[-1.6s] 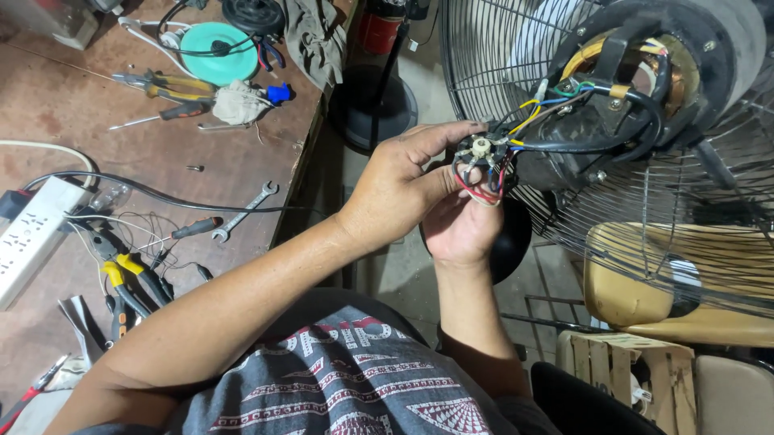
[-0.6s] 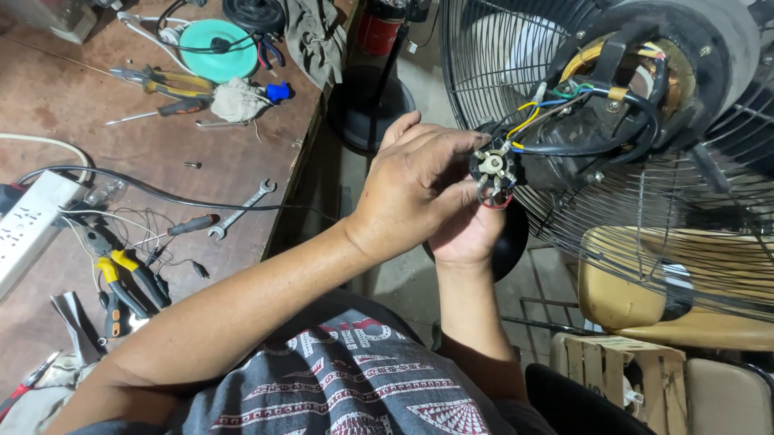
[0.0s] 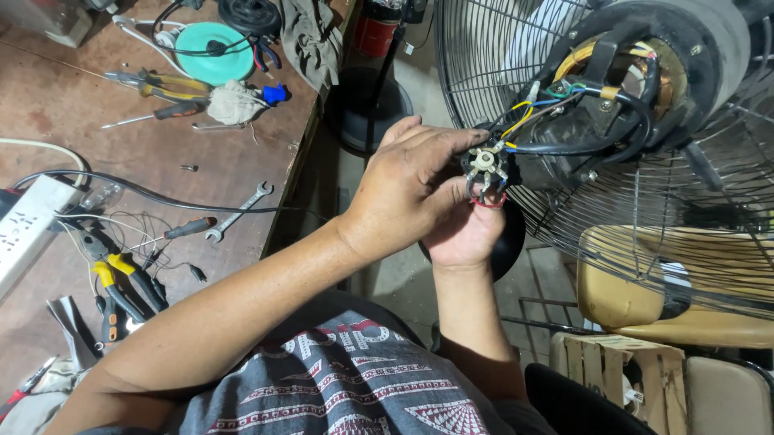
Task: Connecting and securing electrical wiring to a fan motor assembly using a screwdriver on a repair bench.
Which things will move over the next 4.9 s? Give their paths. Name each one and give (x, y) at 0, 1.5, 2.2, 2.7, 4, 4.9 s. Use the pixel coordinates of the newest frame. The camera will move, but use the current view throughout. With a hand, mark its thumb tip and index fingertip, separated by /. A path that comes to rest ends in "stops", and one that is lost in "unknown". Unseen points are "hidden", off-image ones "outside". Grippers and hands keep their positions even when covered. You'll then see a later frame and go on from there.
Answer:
left hand: (483, 188)/(482, 133) (475, 194)/(471, 125) (238, 303)/(237, 292) (262, 329)/(266, 310) (241, 414)/(219, 402) (340, 275)/(339, 241)
right hand: (491, 176)/(464, 143) (475, 189)/(466, 159) (398, 282)/(383, 280) (376, 333)/(367, 324) (436, 348)/(423, 337) (469, 311)/(455, 303)

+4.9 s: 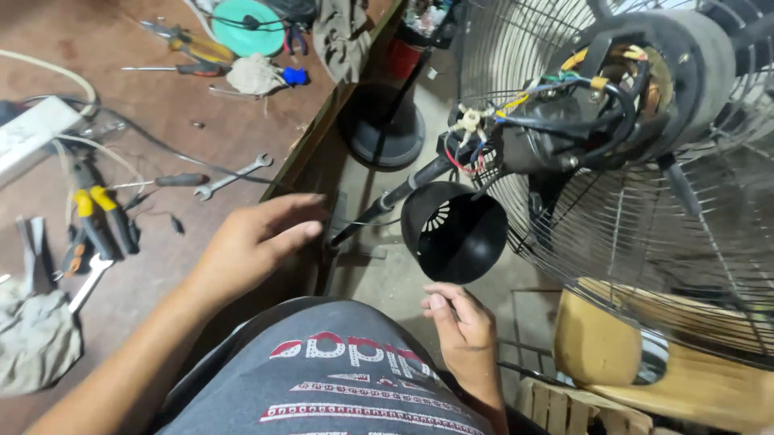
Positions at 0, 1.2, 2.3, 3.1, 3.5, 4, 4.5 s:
rotary fan switch with wires: (470, 123) (478, 109) (493, 135) (493, 144) (490, 145) (486, 144) (483, 141)
left hand: (315, 231)/(323, 201) (459, 102)/(463, 94) (472, 108)/(488, 89) (465, 121)/(481, 105) (461, 124)/(476, 106) (454, 132)/(458, 111) (450, 119)/(459, 111)
right hand: (437, 299)/(425, 290) (458, 243)/(459, 230) (487, 153)/(529, 118) (478, 160)/(520, 130) (475, 163)/(517, 134) (466, 154)/(505, 123) (461, 157)/(509, 127)

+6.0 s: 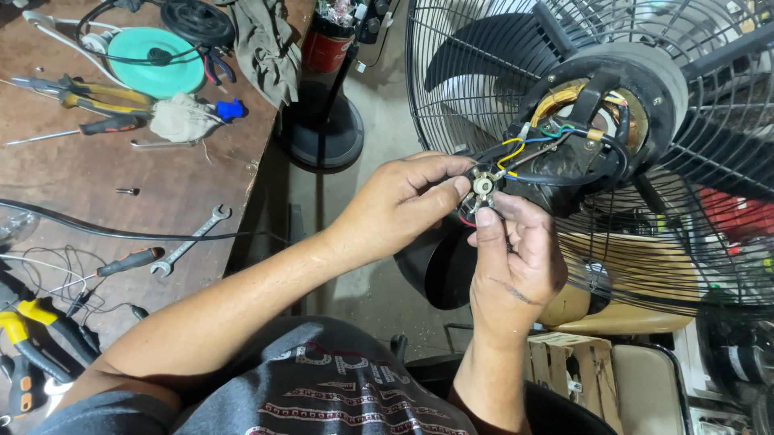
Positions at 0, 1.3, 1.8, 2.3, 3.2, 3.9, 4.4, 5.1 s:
gray and orange screwdriver: (105, 269) (105, 269) (105, 269) (105, 269) (105, 269) (124, 258) (200, 283) (533, 341)
left hand: (466, 182)/(483, 165) (457, 164)/(461, 205) (451, 155)/(470, 178) (288, 221)/(306, 221) outside outside (147, 375)/(150, 348) (486, 293)/(468, 305)
right hand: (486, 207)/(498, 196) (484, 206)/(501, 186) (475, 227)/(501, 203) (447, 306)/(442, 292) (310, 371)/(293, 357) (159, 270)/(159, 247) (249, 299)/(242, 288) (510, 362)/(505, 313)

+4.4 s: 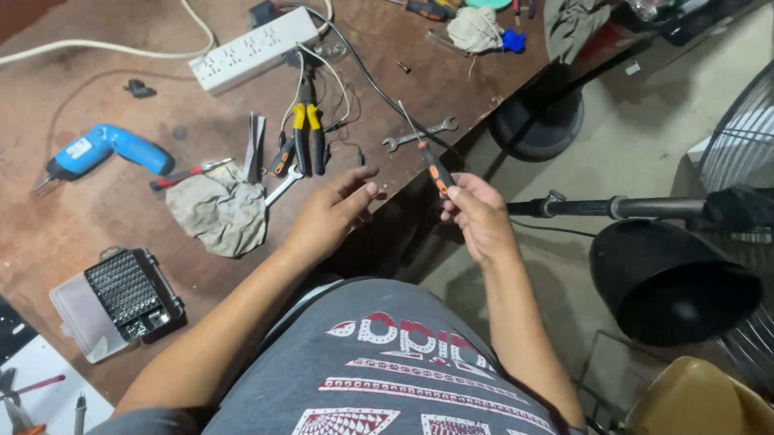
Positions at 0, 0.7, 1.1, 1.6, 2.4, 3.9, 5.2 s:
gray and orange screwdriver: (427, 152) outside outside outside outside outside outside
left hand: (373, 186)/(376, 173) outside/(739, 311) outside outside outside outside outside
right hand: (450, 189)/(445, 180) (749, 400)/(763, 356) outside outside outside outside outside

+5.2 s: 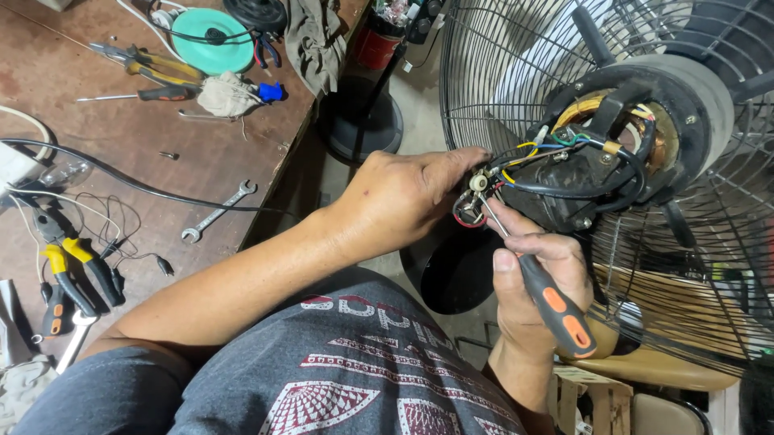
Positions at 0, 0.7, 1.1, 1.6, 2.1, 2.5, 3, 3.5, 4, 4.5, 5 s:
right hand: (500, 250)/(514, 246) (513, 259)/(525, 245) (509, 256)/(521, 244) (515, 252)/(522, 244) (513, 254)/(522, 247) (513, 254)/(525, 248) (505, 253)/(513, 252) (509, 261)/(522, 254) (520, 263)/(533, 258) (511, 265)/(526, 262) (509, 247)/(521, 242)

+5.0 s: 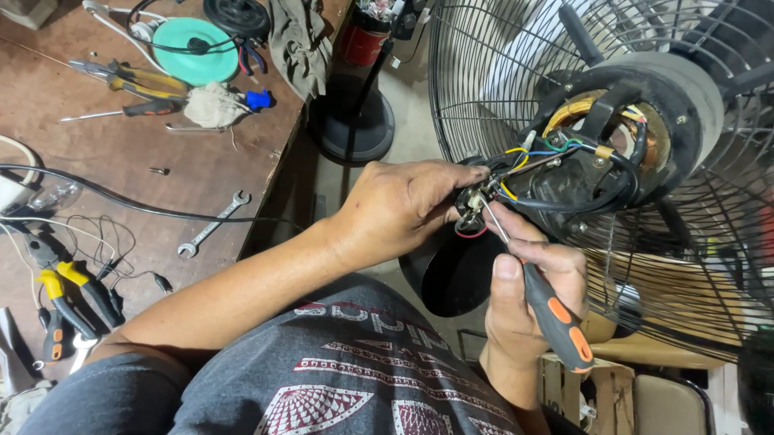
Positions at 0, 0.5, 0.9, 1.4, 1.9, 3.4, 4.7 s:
gray and orange screwdriver: (532, 278) (531, 277) (530, 274) (544, 278) (547, 286) hidden (69, 266)
left hand: (466, 207)/(478, 172) (460, 203)/(480, 173) (464, 207)/(478, 171) (459, 216)/(478, 171) (477, 214)/(475, 179) (146, 223)/(112, 196) outside
right hand: (506, 257)/(518, 250) (504, 255)/(512, 250) (499, 253)/(509, 247) (522, 261)/(535, 251) (533, 267)/(546, 258) (279, 266)/(278, 242) (156, 264)/(157, 244)

